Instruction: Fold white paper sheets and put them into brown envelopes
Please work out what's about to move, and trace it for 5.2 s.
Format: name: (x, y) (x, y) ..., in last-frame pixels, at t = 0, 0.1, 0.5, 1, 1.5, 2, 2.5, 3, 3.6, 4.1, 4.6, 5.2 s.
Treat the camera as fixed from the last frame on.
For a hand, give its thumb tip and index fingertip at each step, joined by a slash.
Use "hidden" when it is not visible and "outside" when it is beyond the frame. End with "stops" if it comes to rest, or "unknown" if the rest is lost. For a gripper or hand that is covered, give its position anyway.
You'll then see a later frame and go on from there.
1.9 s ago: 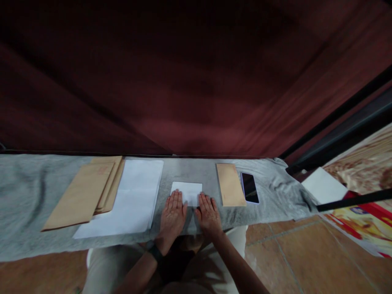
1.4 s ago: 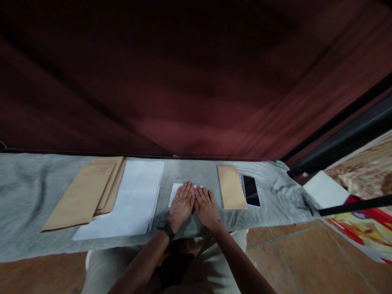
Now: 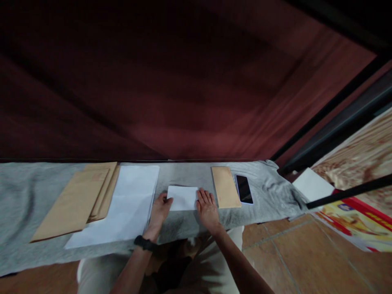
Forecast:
folded white paper sheet: (183, 198) (183, 197) (186, 188) (192, 190) (191, 195) (185, 201) stops
left hand: (173, 198)/(171, 196) (175, 196)/(172, 196) (177, 189)/(181, 187) (189, 197)/(188, 192) (178, 200)/(175, 190) (174, 205)/(175, 195) (190, 227)/(182, 206) (184, 230)/(173, 208) (185, 225)/(180, 205) (189, 217)/(183, 198) (179, 213)/(175, 197) (183, 207)/(184, 193)
right hand: (199, 203)/(198, 192) (197, 205)/(196, 192) (197, 199)/(192, 190) (194, 201)/(191, 191) (195, 203)/(188, 205) (189, 215)/(184, 204) (190, 221)/(188, 207) (197, 216)/(195, 202) (187, 213)/(184, 202) (188, 213)/(185, 199) (196, 209)/(196, 196) (187, 204)/(185, 193)

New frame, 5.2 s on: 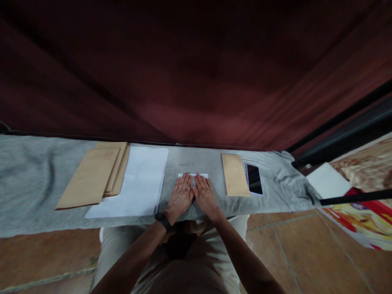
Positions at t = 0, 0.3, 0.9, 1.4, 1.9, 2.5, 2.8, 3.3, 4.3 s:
left hand: (191, 191)/(192, 177) (188, 190)/(187, 176) (186, 190)/(185, 177) (186, 190)/(186, 176) (186, 195)/(188, 182) (186, 210)/(188, 195) (184, 213)/(183, 196) (190, 201)/(191, 187) (187, 197)/(185, 183)
right hand: (195, 188)/(193, 177) (199, 188)/(200, 177) (199, 190)/(199, 179) (200, 195)/(201, 184) (205, 196)/(206, 184) (193, 207)/(193, 194) (202, 206)/(202, 193) (195, 197)/(194, 186) (203, 195)/(204, 183)

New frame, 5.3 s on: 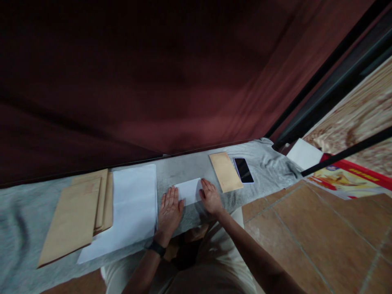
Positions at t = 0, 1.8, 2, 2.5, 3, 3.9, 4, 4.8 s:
left hand: (182, 202)/(177, 189) (178, 192)/(177, 186) (176, 191)/(173, 181) (197, 214)/(191, 198) (192, 223)/(190, 204) stops
right hand: (201, 191)/(200, 181) (193, 204)/(189, 195) (193, 203)/(189, 194) (194, 206)/(190, 195) (202, 207)/(199, 195) (202, 212)/(198, 199) (203, 212)/(199, 199) (194, 201)/(192, 190)

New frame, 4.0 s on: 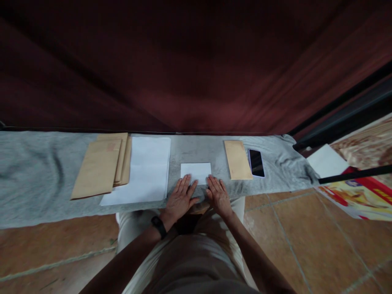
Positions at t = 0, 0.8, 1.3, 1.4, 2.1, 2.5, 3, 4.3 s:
left hand: (197, 199)/(197, 182) (197, 198)/(195, 181) (199, 186)/(196, 173) (200, 183)/(198, 170) (192, 178)/(189, 165) (192, 178)/(191, 166) (193, 178)/(191, 166) (202, 190)/(202, 175)
right hand: (208, 191)/(207, 179) (201, 180)/(201, 170) (203, 179)/(203, 169) (203, 179)/(203, 169) (199, 176)/(199, 167) (200, 175)/(200, 165) (204, 175)/(206, 165) (204, 176)/(206, 166)

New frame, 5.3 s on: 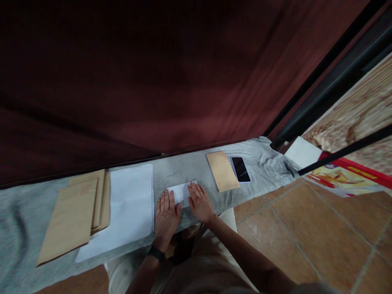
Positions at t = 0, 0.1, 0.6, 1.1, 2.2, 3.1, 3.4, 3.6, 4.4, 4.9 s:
left hand: (180, 205)/(172, 192) (179, 205)/(172, 192) (177, 205)/(170, 192) (194, 212)/(190, 196) (188, 215)/(184, 201) (186, 215)/(183, 201) (184, 207)/(182, 194) (182, 203)/(178, 190) (193, 210)/(191, 196) (182, 215)/(174, 200)
right hand: (190, 199)/(188, 188) (184, 202)/(182, 191) (195, 200)/(195, 188) (197, 200)/(197, 188) (198, 200)/(195, 189) (191, 203)/(187, 193) (187, 204)/(185, 193) (190, 200)/(189, 188) (195, 197)/(195, 184) (198, 197)/(199, 185)

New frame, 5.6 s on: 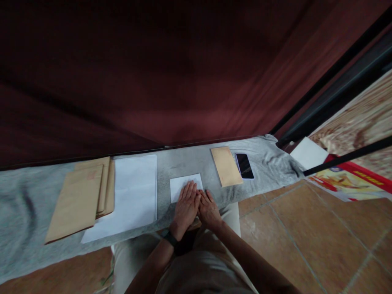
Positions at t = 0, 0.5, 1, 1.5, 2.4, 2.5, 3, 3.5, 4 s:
left hand: (198, 198)/(196, 186) (192, 191)/(188, 180) (177, 193)/(171, 185) (181, 186)/(180, 180) (175, 195)/(171, 182) (175, 193)/(173, 182) (192, 194)/(185, 182) (180, 198)/(175, 184) (187, 208)/(185, 194)
right hand: (195, 208)/(191, 195) (196, 207)/(195, 193) (200, 203)/(199, 190) (197, 195)/(193, 184) (192, 197)/(187, 189) (190, 198)/(185, 187) (191, 193)/(189, 181) (201, 190)/(202, 178) (196, 199)/(194, 188)

